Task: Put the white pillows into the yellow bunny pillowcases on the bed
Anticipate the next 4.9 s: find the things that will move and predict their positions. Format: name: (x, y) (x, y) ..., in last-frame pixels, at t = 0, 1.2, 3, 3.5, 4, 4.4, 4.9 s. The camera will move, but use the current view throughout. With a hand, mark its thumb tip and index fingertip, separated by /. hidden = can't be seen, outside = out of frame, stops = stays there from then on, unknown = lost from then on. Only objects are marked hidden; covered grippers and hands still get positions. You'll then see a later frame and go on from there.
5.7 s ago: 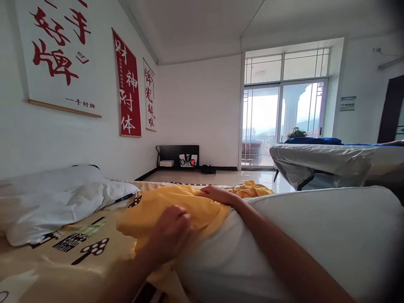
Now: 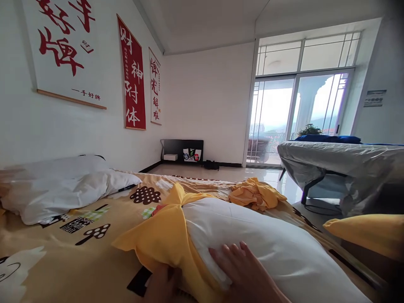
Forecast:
white pillow: (265, 248) (258, 250) (265, 267) (260, 275) (276, 256) (277, 244) (289, 238)
yellow bunny pillowcase: (164, 236) (159, 249) (162, 259) (159, 268) (150, 259) (173, 207) (172, 202)
left hand: (180, 265)/(182, 264) (133, 236)/(130, 244) (125, 248)/(122, 257) (209, 252)/(205, 252) (258, 277)/(237, 279) (231, 261)/(219, 262) (195, 182)/(199, 181)
right hand: (225, 270)/(212, 251) (220, 284)/(209, 280) outside (251, 229)/(256, 230) (268, 209)/(264, 212) (273, 248)/(268, 247) (242, 206)/(244, 189)

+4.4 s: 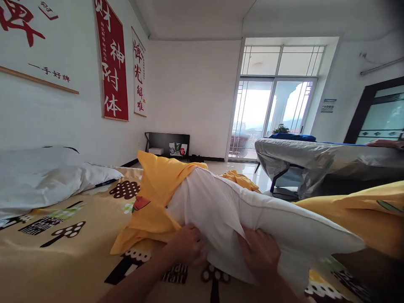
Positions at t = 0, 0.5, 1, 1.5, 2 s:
white pillow: (246, 223) (255, 216) (242, 216) stops
yellow bunny pillowcase: (155, 198) (154, 192) (160, 188) (164, 189) (170, 188)
left hand: (208, 242)/(198, 244) (177, 173)/(181, 172) (191, 165)/(193, 164) (189, 176)/(191, 173) (162, 181)/(160, 173)
right hand: (243, 226)/(239, 226) (219, 193)/(221, 177) (200, 194)/(193, 180) (210, 185)/(207, 178) (219, 182)/(212, 177)

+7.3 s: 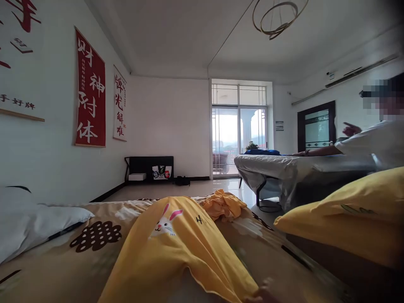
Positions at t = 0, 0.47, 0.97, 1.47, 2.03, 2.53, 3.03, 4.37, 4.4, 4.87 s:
white pillow: hidden (174, 259) (171, 255) (186, 243) (182, 265) (202, 250) (202, 253) (201, 254) (202, 253) (196, 259)

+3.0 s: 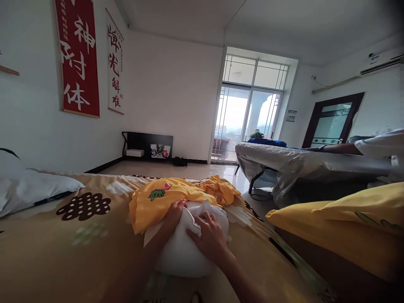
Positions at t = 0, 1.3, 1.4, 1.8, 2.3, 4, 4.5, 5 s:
white pillow: (187, 237) (186, 238) (187, 237) (180, 244) (182, 254) (195, 242) (196, 246) (227, 256)
yellow bunny pillowcase: (165, 199) (168, 196) (167, 196) (164, 203) (161, 212) (172, 203) (172, 206) (195, 196)
right hand: (188, 230)/(189, 217) (200, 229)/(202, 230) (203, 229)/(205, 230) (181, 218)/(187, 213) (191, 217)/(194, 214) (205, 206)/(209, 206) (213, 213)/(216, 214) (248, 234)/(242, 238)

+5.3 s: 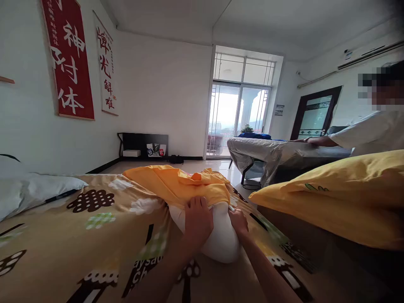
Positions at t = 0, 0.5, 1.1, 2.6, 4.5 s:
white pillow: (213, 229) (205, 228) (190, 234) (148, 214) (186, 219)
yellow bunny pillowcase: (183, 187) (174, 192) (160, 199) hidden (195, 181)
left hand: (208, 208)/(204, 204) (199, 206)/(201, 206) (175, 207)/(180, 202) unknown
right hand: (228, 208)/(227, 211) (219, 205)/(217, 208) (187, 224)/(181, 209) (63, 275)/(96, 273) (169, 204)/(168, 204)

